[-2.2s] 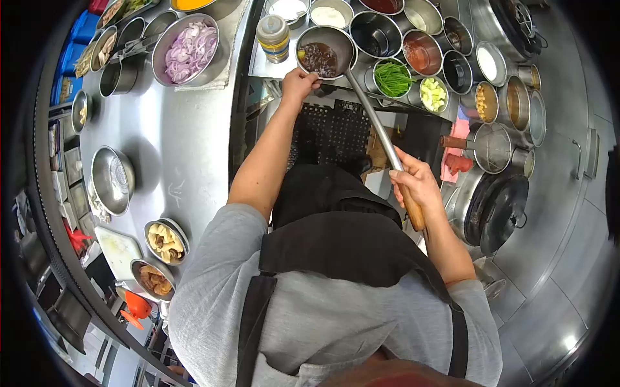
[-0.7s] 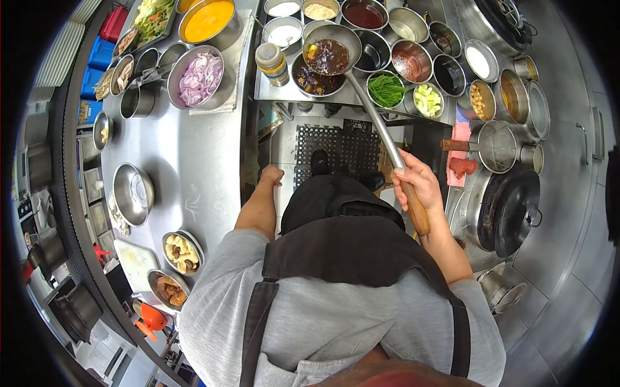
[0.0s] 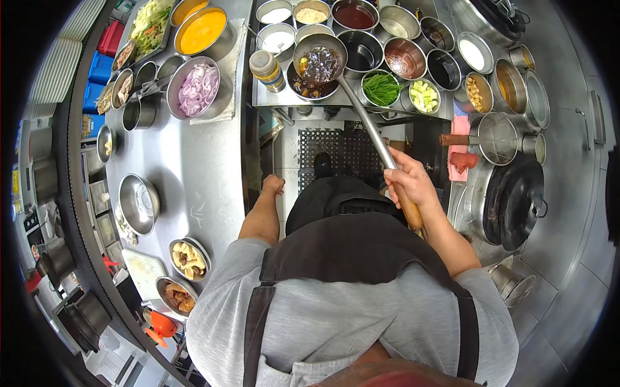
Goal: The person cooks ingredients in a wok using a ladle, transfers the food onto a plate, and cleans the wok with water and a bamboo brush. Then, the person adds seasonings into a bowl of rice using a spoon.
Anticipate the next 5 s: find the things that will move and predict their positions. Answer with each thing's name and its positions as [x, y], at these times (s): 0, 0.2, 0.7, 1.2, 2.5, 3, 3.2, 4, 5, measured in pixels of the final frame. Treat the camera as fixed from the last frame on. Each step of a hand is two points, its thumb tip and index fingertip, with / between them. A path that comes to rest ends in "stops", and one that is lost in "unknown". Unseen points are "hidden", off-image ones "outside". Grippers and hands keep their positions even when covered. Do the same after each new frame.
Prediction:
long steel ladle with wooden handle: [363, 116] [366, 115] [364, 124] [374, 129] [530, 245] [525, 235] [525, 236] [521, 246] [518, 223]
left hand: [280, 182]/[281, 185] [280, 179]/[282, 183] [286, 177]/[287, 179] [288, 177]/[289, 181] [426, 99]/[424, 94] [440, 78]/[439, 75] [450, 79]/[450, 76] [467, 93]/[465, 89] [468, 97]/[466, 92]
right hand: [388, 173]/[384, 149] [388, 176]/[385, 149] [390, 165]/[381, 150] [404, 172]/[389, 155] [500, 267]/[513, 265] [494, 256]/[504, 254] [493, 255]/[502, 255] [493, 265]/[502, 265] [502, 236]/[503, 232]

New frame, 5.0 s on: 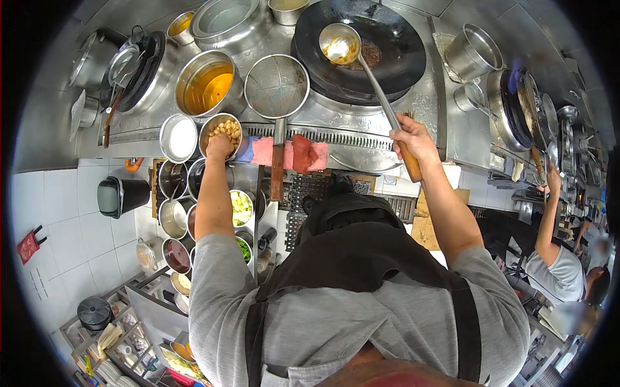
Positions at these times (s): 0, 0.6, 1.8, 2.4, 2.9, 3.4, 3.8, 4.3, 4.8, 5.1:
long steel ladle with wooden handle: [378, 90] [388, 79] [386, 97] [408, 85] [408, 87] [393, 85] hidden hidden hidden hidden
small shallow steel bowl: [356, 379] [356, 379] [356, 379] [356, 379] [356, 379] [356, 379] [356, 379] [356, 379] [349, 386] [296, 371]
pale food pieces with mushrooms: [357, 380] [357, 380] [357, 380] [357, 380] [357, 380] [357, 380] [357, 380] [357, 380] [349, 385] [296, 370]
left hand: [228, 142]/[225, 141] [222, 135]/[218, 132] [214, 156]/[212, 154] [225, 137]/[222, 134] [332, 67]/[325, 50] [298, 193]/[290, 183] [276, 331]/[274, 328] [372, 377]/[373, 374] [363, 384]/[367, 386] [314, 381]/[316, 384]
right hand: [392, 134]/[390, 119] [398, 113]/[400, 94] [411, 138]/[412, 116] [419, 134]/[423, 113] [433, 136]/[431, 116] [419, 110]/[413, 89] [367, 119]/[358, 102] [281, 290]/[273, 289] [282, 245]/[276, 241] [280, 233]/[274, 225]

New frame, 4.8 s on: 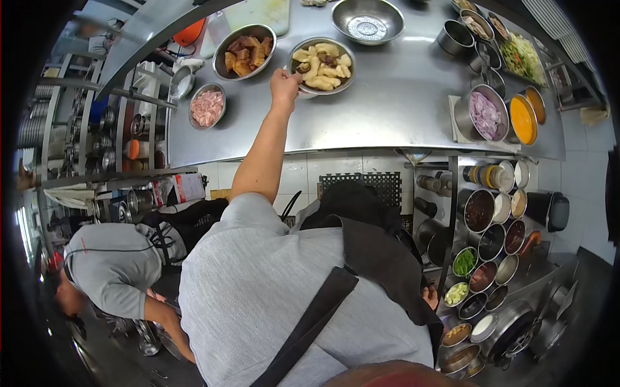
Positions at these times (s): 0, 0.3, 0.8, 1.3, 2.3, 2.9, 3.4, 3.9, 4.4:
long steel ladle with wooden handle: hidden hidden [342, 382] [322, 375] hidden hidden [342, 374] stops
small shallow steel bowl: [322, 66] [427, 126] [433, 357] outside [471, 254] [407, 7] [423, 20] [423, 20] hidden
pale food pieces with mushrooms: [322, 66] [425, 124] [434, 356] [368, 381] [360, 380] stops
left hand: [300, 78]/[291, 77] [405, 117]/[400, 109] [444, 355]/[449, 354] outside [468, 237]/[475, 237] [397, 13]/[396, 14] [462, 50]/[461, 52] [500, 296]/[505, 294] [443, 376]/[446, 379]
right hand: [427, 287]/[431, 284] [428, 313]/[432, 311] [337, 374]/[334, 383] [299, 359]/[300, 364] [374, 364]/[379, 366] [435, 290]/[441, 286] [374, 320]/[377, 319] [360, 332]/[364, 332] [355, 357]/[357, 357]

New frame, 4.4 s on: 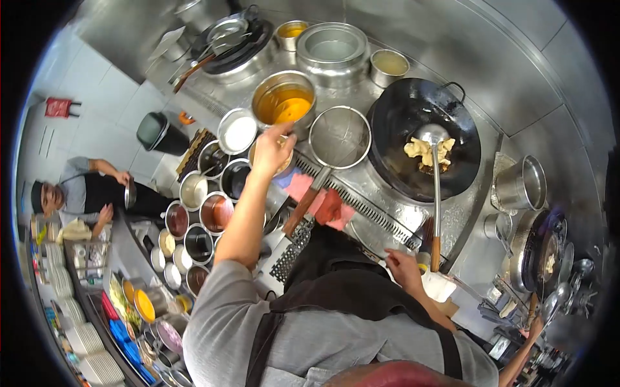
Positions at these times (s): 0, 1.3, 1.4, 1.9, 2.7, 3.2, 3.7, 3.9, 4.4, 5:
red cloth: [329, 206] [329, 206] [329, 206] [329, 206] [334, 201] [335, 201] [333, 201] [333, 201] [334, 201] [342, 181]
left hand: [292, 137]/[291, 123] [347, 24]/[347, 18] [348, 40]/[350, 33] [353, 180]/[354, 166] [334, 211]/[327, 190] [335, 211]/[328, 192] [333, 211]/[327, 191] [333, 212]/[327, 191] [334, 211]/[328, 191] [348, 177]/[350, 173]
right hand: [387, 260]/[387, 252] [597, 195]/[598, 185] unknown

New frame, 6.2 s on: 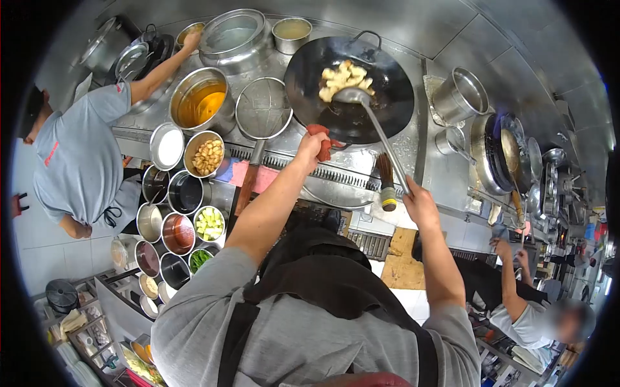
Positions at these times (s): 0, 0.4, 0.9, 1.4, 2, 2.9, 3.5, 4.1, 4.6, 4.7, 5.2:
long steel ladle with wooden handle: [384, 140] [390, 165] [390, 160] [394, 154] [391, 153] [370, 102] [408, 172] [390, 157] [389, 154] [394, 168] [394, 155]
black wok: [349, 90] [348, 95] [346, 100] [348, 98] [352, 86] [350, 84] [343, 96] [342, 112] [338, 116] [342, 107] [345, 102]
red cloth: [321, 140] [322, 144] [320, 155] [315, 149] [326, 131] [325, 131] [322, 149] [309, 174] [309, 190] [316, 167] [316, 162]
pale food pieces with mushrooms: [345, 79] [345, 101] [342, 93] [346, 86] [347, 84] [341, 83] [349, 93] [348, 83] [353, 75] [346, 90] [354, 79]
left hand: [326, 142]/[326, 134] [328, 138]/[327, 132] [326, 153]/[326, 144] [323, 150]/[324, 142] [330, 128]/[331, 120] [331, 127]/[332, 122] [329, 144]/[330, 140] [317, 173]/[318, 162] [318, 181]/[318, 168] [324, 166]/[324, 155] [322, 161]/[321, 149]
right hand: [406, 200]/[409, 180] [423, 231]/[425, 208] [421, 232]/[425, 210] [417, 222]/[422, 201] [405, 207]/[410, 187] [374, 143]/[380, 128] [438, 242]/[440, 216] [417, 232]/[422, 207] [413, 221]/[417, 198] [422, 234]/[425, 210] [416, 218]/[420, 196]

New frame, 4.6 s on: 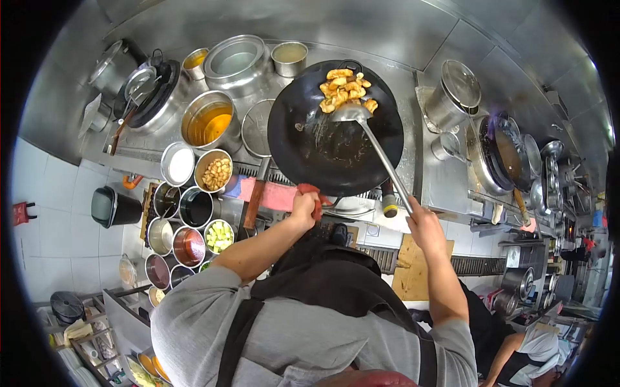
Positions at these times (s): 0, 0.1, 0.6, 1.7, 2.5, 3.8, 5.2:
long steel ladle with wooden handle: [384, 160] [388, 171] [389, 160] [365, 134] [381, 137] [389, 175] [218, 323]
black wok: [335, 130] [338, 123] [358, 113] [356, 82] [353, 102] [373, 97] [267, 260]
red cloth: [312, 198] [318, 176] [317, 172] [324, 145] [326, 164] [323, 144] [267, 332]
pale food pieces with mushrooms: [346, 91] [341, 105] [347, 95] [329, 108] [345, 91] [342, 104] [342, 104]
left hand: [320, 189]/[319, 178] [324, 175]/[324, 165] [323, 171]/[321, 160] [329, 141]/[327, 136] [331, 165]/[332, 159] [328, 136]/[329, 139] [273, 334]/[276, 334]
right hand: [412, 219]/[413, 197] [420, 231]/[422, 207] [414, 217]/[416, 196] [391, 183]/[390, 164] [408, 194]/[408, 172] [404, 229]/[407, 211] [264, 316]/[242, 311]

